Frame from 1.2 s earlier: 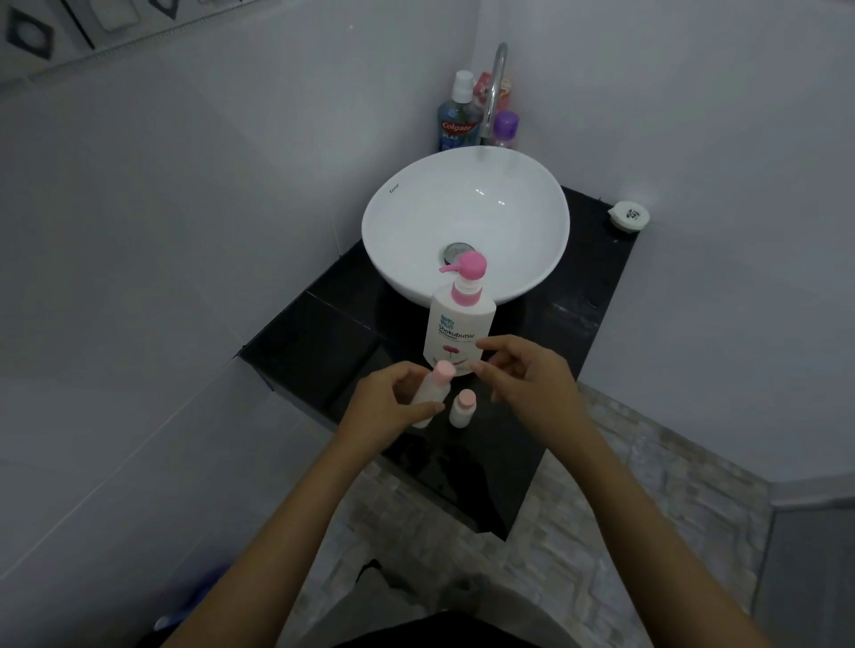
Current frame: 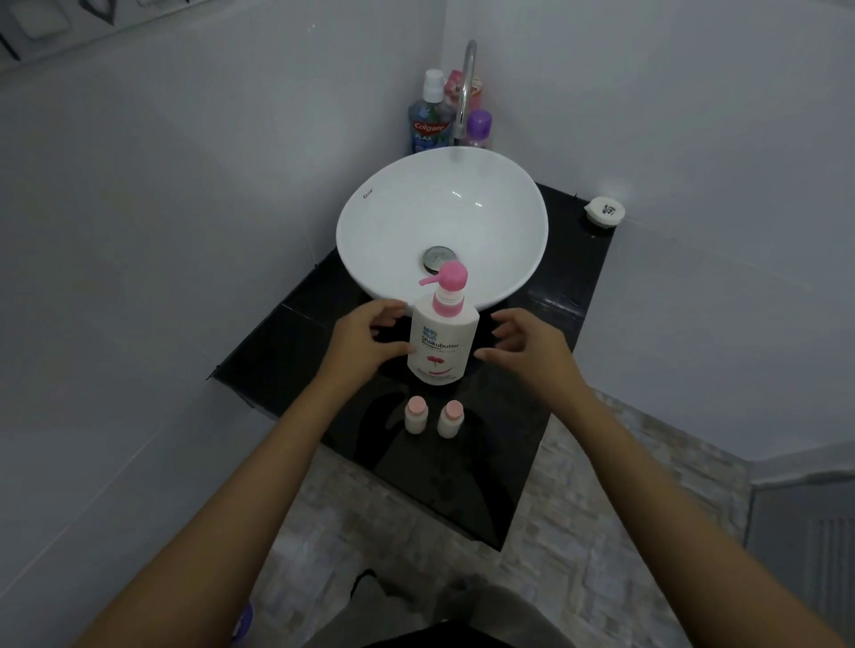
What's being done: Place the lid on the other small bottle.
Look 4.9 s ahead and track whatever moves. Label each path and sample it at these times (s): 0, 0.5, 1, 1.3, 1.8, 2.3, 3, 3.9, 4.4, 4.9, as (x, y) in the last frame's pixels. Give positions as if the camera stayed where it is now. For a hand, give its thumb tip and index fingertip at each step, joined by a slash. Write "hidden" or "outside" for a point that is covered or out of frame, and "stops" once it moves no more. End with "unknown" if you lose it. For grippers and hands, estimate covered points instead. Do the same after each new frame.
white lotion bottle with pink pump: (442, 333) (437, 336) (295, 310) (233, 307) (223, 304) stops
small white bottle with pink cap: (417, 414) (417, 414) (417, 414) (417, 414) (417, 414) (417, 414) (417, 414) (417, 413) (355, 388) (259, 353)
small white bottle with pink cap: (450, 418) (450, 418) (450, 418) (450, 418) (450, 418) (450, 418) (450, 418) (451, 418) (412, 397) (285, 334)
left hand: (415, 350)/(404, 307) (418, 344)/(421, 313) (286, 329)/(271, 309) (224, 325)/(210, 312) (213, 315)/(201, 307) (213, 318)/(194, 307) (330, 317)/(320, 300) (417, 428)/(423, 403) (358, 399)/(353, 373) (267, 354)/(253, 344)
right hand: (475, 350)/(491, 313) (450, 350)/(453, 330) (322, 316)/(313, 297) (261, 302)/(243, 288) (242, 301)/(229, 276) (242, 304)/(238, 281) (354, 312)/(356, 289) (451, 429)/(454, 410) (410, 405)/(415, 391) (288, 338)/(289, 330)

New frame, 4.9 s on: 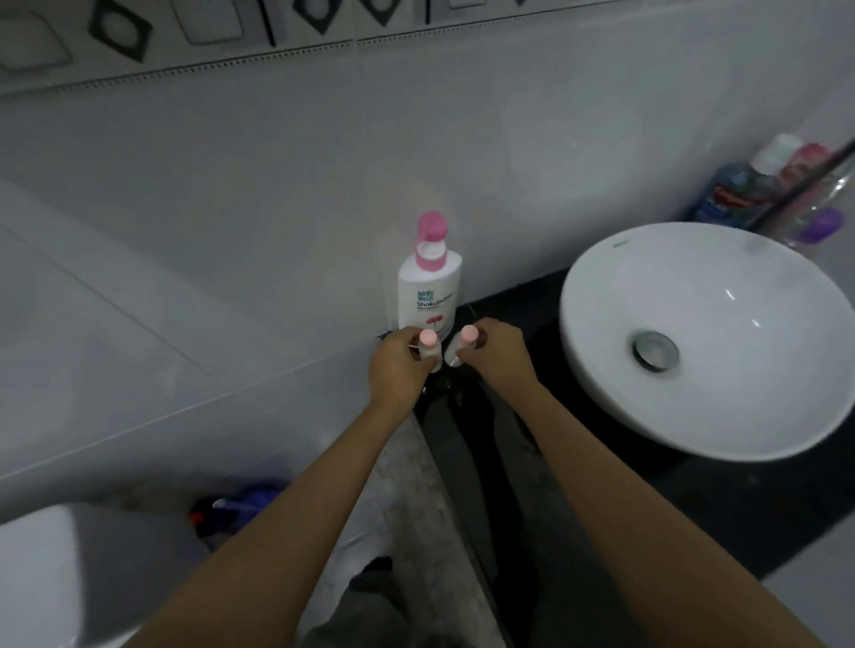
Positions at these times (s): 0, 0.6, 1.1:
right hand: (464, 353)/(469, 345) (448, 344)/(454, 342) (448, 345)/(451, 348)

